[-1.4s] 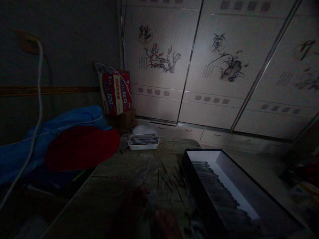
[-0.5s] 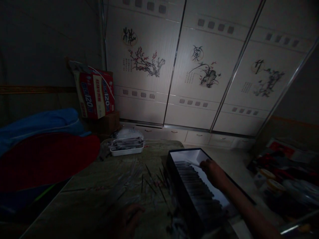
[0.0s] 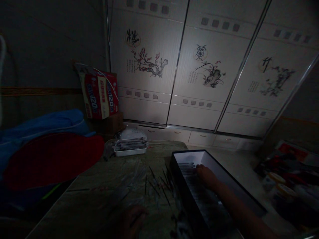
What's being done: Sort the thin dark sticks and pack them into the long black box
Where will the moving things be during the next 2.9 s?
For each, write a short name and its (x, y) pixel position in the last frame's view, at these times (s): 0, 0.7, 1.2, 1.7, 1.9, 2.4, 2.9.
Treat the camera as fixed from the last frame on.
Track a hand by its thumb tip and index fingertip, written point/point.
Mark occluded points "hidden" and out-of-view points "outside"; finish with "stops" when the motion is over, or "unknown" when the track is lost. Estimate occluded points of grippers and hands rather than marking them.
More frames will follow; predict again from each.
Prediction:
left hand: (145, 214)/(145, 215) (129, 206)/(133, 203) (130, 207)/(135, 204) (126, 205)/(130, 200) (123, 199)/(125, 198) (126, 200)/(126, 199) (127, 198)/(125, 200)
right hand: (194, 175)/(194, 172) (159, 199)/(153, 197) (142, 201)/(137, 199) (147, 201)/(142, 197) (162, 187)/(164, 178) (151, 193)/(153, 184) (171, 193)/(168, 190)

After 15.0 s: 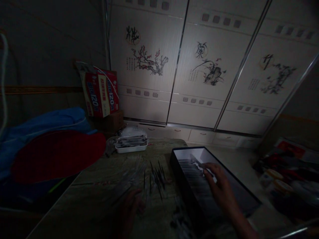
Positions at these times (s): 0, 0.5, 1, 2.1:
thin dark stick in clear plastic sleeve: (200, 166) (190, 162) (187, 158) hidden
left hand: (139, 193)/(143, 192) (141, 194)/(142, 195) (140, 196)/(143, 196) (130, 195)/(131, 192)
right hand: (205, 172)/(201, 168) (196, 163)/(196, 159) (191, 157)/(190, 154) (151, 197)/(149, 189)

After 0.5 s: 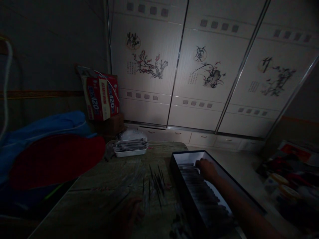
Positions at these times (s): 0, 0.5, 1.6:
left hand: (139, 201)/(141, 201) (139, 203)/(142, 203) (128, 201)/(129, 198)
right hand: (196, 168)/(197, 164) (191, 161)/(190, 158) (151, 204)/(148, 195)

